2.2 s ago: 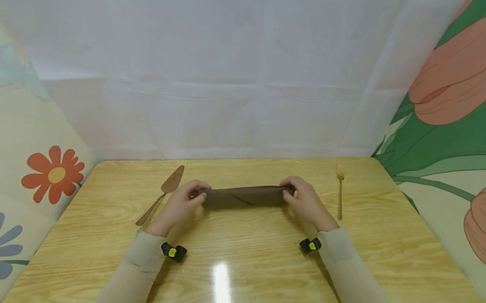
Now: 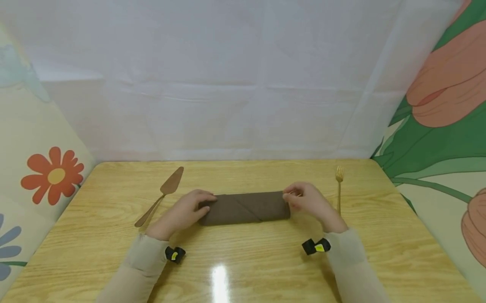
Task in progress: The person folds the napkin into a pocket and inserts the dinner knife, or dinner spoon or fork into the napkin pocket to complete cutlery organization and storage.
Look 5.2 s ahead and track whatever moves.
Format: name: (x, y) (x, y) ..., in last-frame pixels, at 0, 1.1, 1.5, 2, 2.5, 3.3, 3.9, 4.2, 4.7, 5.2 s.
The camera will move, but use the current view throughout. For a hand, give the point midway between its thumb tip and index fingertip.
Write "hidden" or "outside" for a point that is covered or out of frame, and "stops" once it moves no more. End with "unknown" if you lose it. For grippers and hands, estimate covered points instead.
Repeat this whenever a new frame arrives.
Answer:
folded brown napkin: (245, 208) (243, 202) (241, 200) (240, 200) stops
left hand: (198, 201) (199, 204) (205, 209) (207, 212) (211, 215) (212, 212) (211, 212) (211, 210) (202, 201) (163, 178)
right hand: (267, 196) (250, 204) (248, 198) (243, 198) (241, 199) (236, 201) (235, 203) (234, 207) (230, 215) (230, 215)

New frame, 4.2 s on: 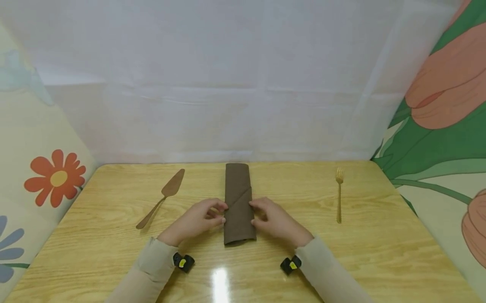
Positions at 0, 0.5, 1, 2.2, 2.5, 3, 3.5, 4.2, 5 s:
copper cake server: (165, 198) (165, 198) (165, 198) (165, 199) (165, 199) (171, 201) (177, 197) (197, 192) (209, 172)
left hand: (212, 212) (203, 203) (164, 181) (148, 204) (150, 207) (157, 208) (165, 205) (184, 202) (199, 184)

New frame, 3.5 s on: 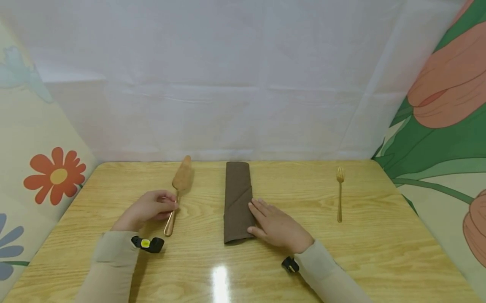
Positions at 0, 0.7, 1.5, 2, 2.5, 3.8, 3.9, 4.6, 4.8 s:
copper cake server: (177, 195) (197, 190) (209, 170) (224, 169) (225, 167) (230, 193) stops
left hand: (165, 204) (184, 200) (199, 182) (211, 179) (213, 177) (216, 198) (214, 196) (209, 179) (210, 182)

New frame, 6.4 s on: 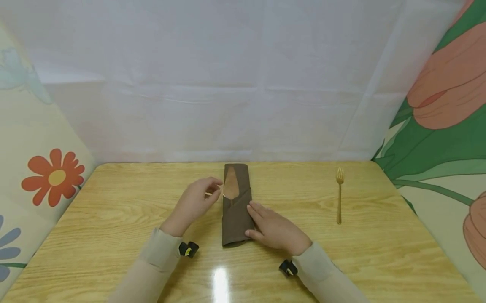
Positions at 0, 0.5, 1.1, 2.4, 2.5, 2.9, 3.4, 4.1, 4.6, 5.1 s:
gold fork: (339, 195) (339, 195) (339, 195) (339, 195) (339, 195) (340, 195) (341, 197) (337, 197) (327, 195) (310, 188)
left hand: (207, 187) (212, 217) (216, 227) stops

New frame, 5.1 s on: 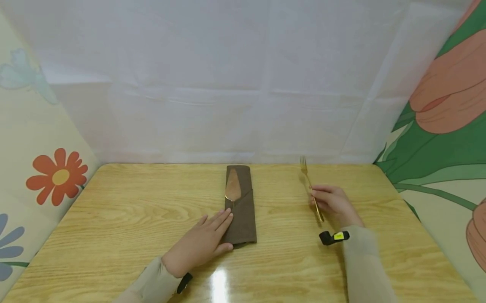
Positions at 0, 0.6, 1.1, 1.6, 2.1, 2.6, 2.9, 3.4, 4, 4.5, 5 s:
gold fork: (312, 190) (294, 189) (277, 185) (264, 168) (254, 162) (250, 167) (247, 173) (248, 176) (244, 190) (244, 197) (243, 198)
right hand: (294, 188) (276, 190) (260, 187) (247, 171) (237, 165) (231, 173) (230, 173) (230, 171) (226, 186) (228, 193) (227, 193)

